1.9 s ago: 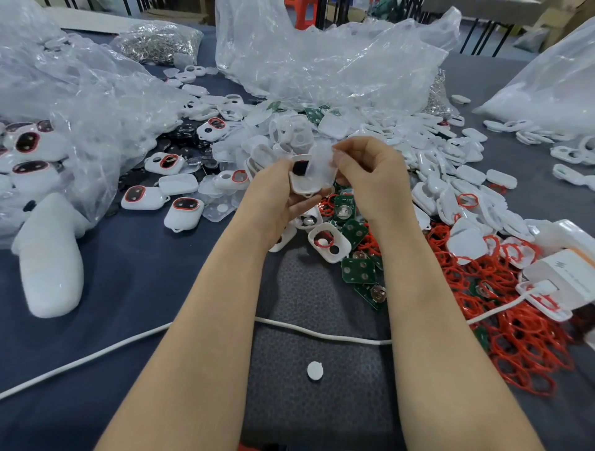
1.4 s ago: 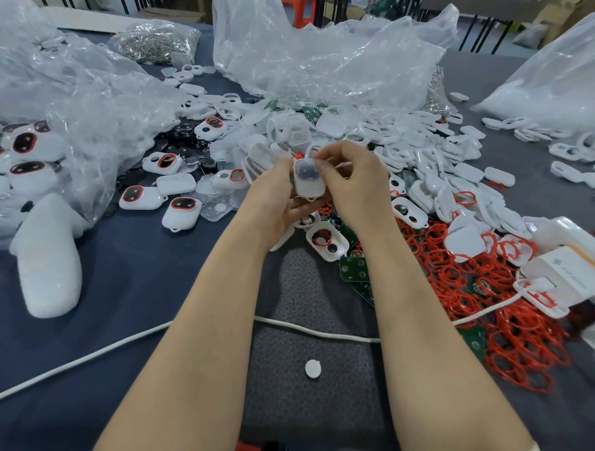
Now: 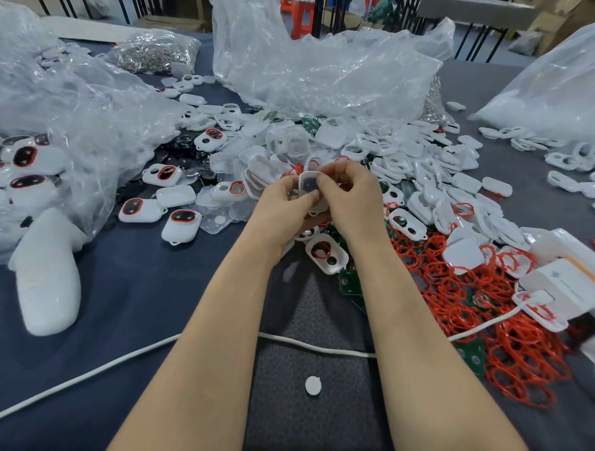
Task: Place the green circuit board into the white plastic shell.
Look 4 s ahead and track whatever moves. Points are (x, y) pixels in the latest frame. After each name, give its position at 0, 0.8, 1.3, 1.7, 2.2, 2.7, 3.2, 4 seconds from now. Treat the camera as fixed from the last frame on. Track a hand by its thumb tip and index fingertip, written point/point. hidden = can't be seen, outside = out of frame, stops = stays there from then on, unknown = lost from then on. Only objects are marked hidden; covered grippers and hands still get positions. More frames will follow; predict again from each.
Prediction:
white plastic shell with black lens: (311, 191) (286, 180) (292, 185) (307, 188) (313, 196) stops
translucent plastic insert: (311, 185) (286, 177) (292, 182) (307, 185) (311, 197) hidden hidden hidden
green circuit board: hidden (340, 217) (337, 216) (339, 179) (322, 185) (319, 195) (318, 197) (314, 198)
left hand: (319, 194)/(326, 178) (283, 173)/(292, 171) (293, 181)/(297, 174) (307, 187)/(311, 173) (292, 167)/(320, 179) (298, 170)/(323, 182) (298, 168)/(321, 179) (311, 178)/(324, 177)
right hand: (321, 174)/(317, 171) (335, 218)/(344, 199) (334, 205)/(337, 194) (345, 169)/(346, 165) (331, 166)/(323, 165) (324, 175)/(316, 176) (322, 179)/(313, 180) (316, 176)/(321, 172)

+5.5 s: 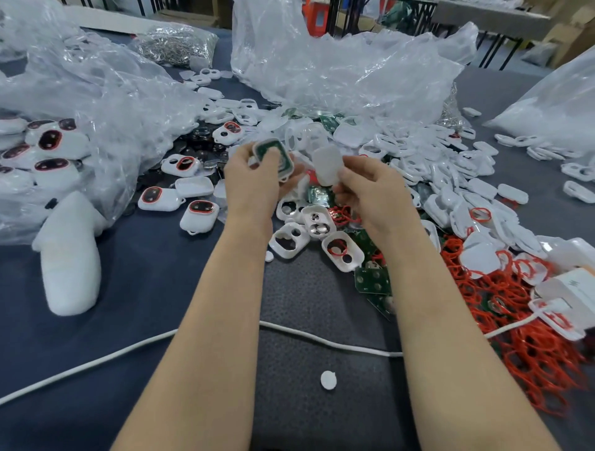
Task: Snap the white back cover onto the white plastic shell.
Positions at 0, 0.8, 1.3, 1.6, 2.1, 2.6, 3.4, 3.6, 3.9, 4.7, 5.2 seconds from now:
white plastic shell with black lens: (273, 158) (316, 182) (316, 183) (314, 183) (312, 185) (318, 186) (313, 184) (314, 186) (323, 193) (331, 193) (338, 188)
green circuit board: (272, 154) (316, 180) (316, 181) (313, 182) (313, 183) (317, 184) (313, 183) (314, 184) (322, 191) hidden hidden
white back cover: (327, 165) (347, 173) (351, 209) (351, 209) (351, 209) (351, 209) (354, 206) (351, 190) (347, 183) (333, 189) (338, 185)
left hand: (274, 153)/(273, 143) (296, 151)/(321, 165) (299, 156)/(323, 169) (292, 154)/(318, 169) (294, 154)/(319, 170) (312, 169)/(325, 171) (312, 177)/(318, 166) (313, 177)/(320, 169) (314, 171)/(333, 178) (321, 178)/(340, 176) (341, 177)/(353, 175)
right hand: (340, 173)/(333, 160) (356, 165)/(361, 161) (348, 169)/(351, 158) (315, 186)/(321, 170) (315, 191)/(319, 175) (340, 170)/(328, 166) (356, 199)/(358, 185) (355, 178)/(353, 172) (352, 169)/(346, 163) (343, 170)/(333, 169) (347, 164)/(340, 182)

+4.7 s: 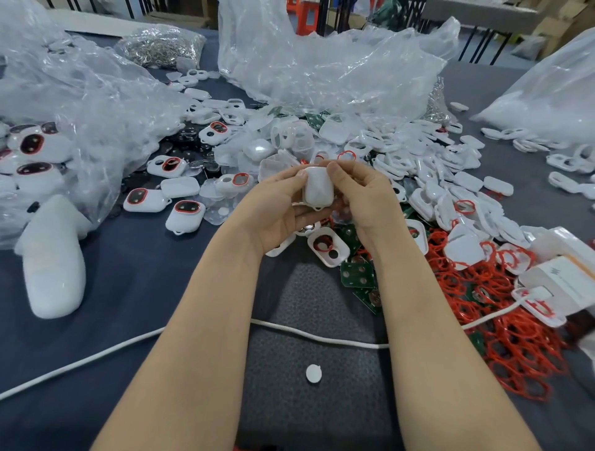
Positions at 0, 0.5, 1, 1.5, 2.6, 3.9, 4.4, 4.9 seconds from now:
white plastic shell with black lens: (317, 190) (323, 185) (309, 176) (326, 169) (305, 163) (303, 171) (319, 181) (308, 173)
white back cover: (318, 186) (323, 181) (309, 171) (327, 166) hidden hidden hidden hidden
left hand: (306, 175)/(326, 172) (325, 174)/(337, 171) (311, 173)/(318, 157) (323, 180)/(320, 148) (300, 167)/(301, 160) (302, 163)/(301, 162) (312, 167)/(314, 167) (301, 159)/(306, 159)
right hand: (327, 166)/(317, 166) (332, 161)/(325, 178) (317, 176)/(308, 168) (338, 153)/(326, 159) (318, 163)/(321, 152) (314, 168)/(307, 163) (324, 168)/(320, 169) (320, 168)/(312, 166)

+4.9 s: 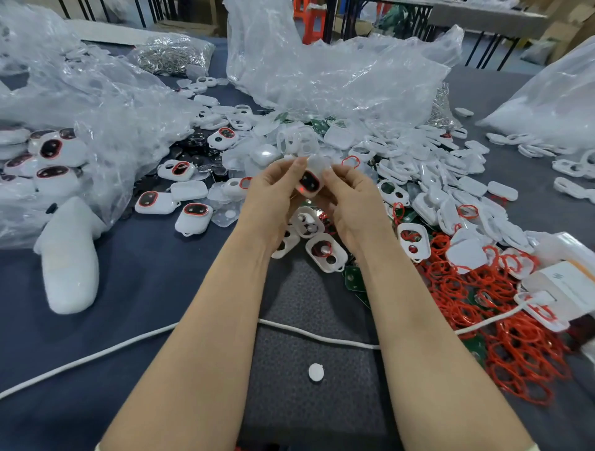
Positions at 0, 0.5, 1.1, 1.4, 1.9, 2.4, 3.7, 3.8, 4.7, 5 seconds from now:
white plastic shell with black lens: (312, 177) (320, 182) (320, 182) (318, 175) (317, 168) (319, 170) (319, 174) (318, 176) (322, 179) (332, 181)
left hand: (306, 163)/(311, 164) (316, 177)/(320, 171) (319, 181)/(321, 177) (312, 178)/(311, 177) (309, 170)/(308, 170) (315, 165)/(318, 168) (305, 181)/(315, 172) (304, 178)/(319, 170) (312, 183)/(312, 180) (315, 178)/(321, 179)
right hand: (325, 172)/(316, 170) (323, 175)/(324, 178) (323, 177)/(315, 179) (320, 184)/(312, 177) (317, 173)/(313, 171) (336, 161)/(324, 170) (318, 174)/(317, 170) (322, 170)/(321, 169) (317, 186)/(319, 174) (320, 184)/(331, 179)

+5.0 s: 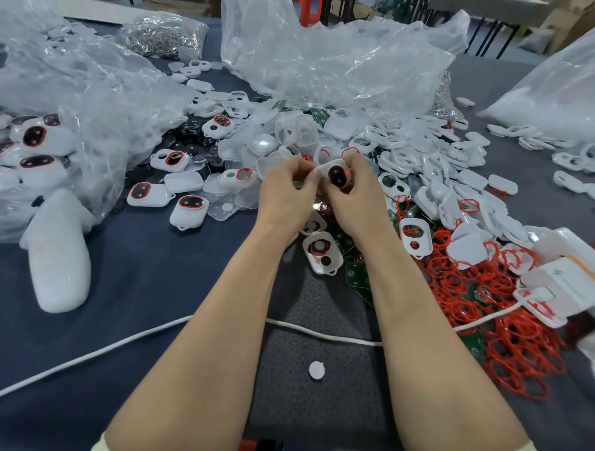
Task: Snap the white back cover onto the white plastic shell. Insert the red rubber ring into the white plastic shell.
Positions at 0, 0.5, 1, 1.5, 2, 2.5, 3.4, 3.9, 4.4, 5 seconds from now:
white plastic shell with black lens: (333, 175) (268, 115) hidden hidden hidden (213, 114) stops
empty white plastic shell: hidden hidden hidden hidden (267, 119) (327, 174) (341, 161) (331, 160) stops
red rubber ring: hidden hidden hidden hidden hidden hidden (347, 163) (334, 166) (333, 170) (335, 173)
left hand: (315, 171)/(320, 172) (239, 107)/(233, 99) (141, 102)/(133, 106) (119, 90)/(94, 85) (259, 118)/(258, 113) (322, 161)/(329, 166) (342, 166)/(337, 176) (317, 158)/(333, 164) (320, 158)/(338, 168) (330, 167)/(342, 173)
right hand: (320, 177)/(331, 172) (262, 110)/(263, 112) (233, 104)/(236, 90) (174, 109)/(170, 103) (280, 112)/(264, 100) (360, 186)/(358, 178) (343, 170)/(340, 172) (346, 160)/(348, 162) (344, 163)/(344, 164) (344, 164)/(344, 169)

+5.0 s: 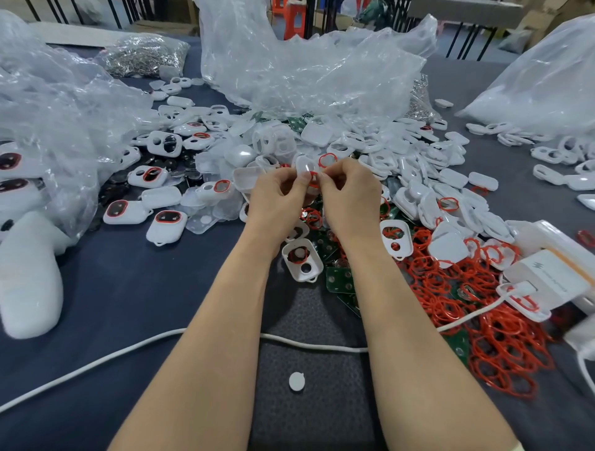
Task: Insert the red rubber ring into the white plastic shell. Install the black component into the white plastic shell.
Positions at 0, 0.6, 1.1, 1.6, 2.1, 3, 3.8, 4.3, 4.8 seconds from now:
empty white plastic shell: (307, 171) (311, 167) (314, 164) (296, 161) (150, 138) (160, 154) (296, 170) (300, 171) (301, 173)
red rubber ring: (312, 179) (312, 173) (311, 168) (296, 172) (148, 133) hidden (292, 173) (300, 180) (303, 180)
black oval component: hidden hidden hidden hidden hidden (201, 131) (318, 160) stops
left hand: (307, 173)/(319, 178) (303, 170)/(313, 170) (306, 174)/(313, 166) (288, 164)/(285, 168) (147, 133)/(145, 126) (152, 164)/(160, 139) (306, 165)/(300, 157) (280, 164)/(294, 164) (285, 172)/(298, 150)
right hand: (321, 169)/(321, 174) (318, 170)/(309, 172) (317, 165)/(315, 166) (300, 163)/(303, 167) (235, 156)/(223, 152) (203, 127)/(190, 123) (321, 157)/(318, 153) (324, 162)/(329, 152) (323, 163)/(319, 143)

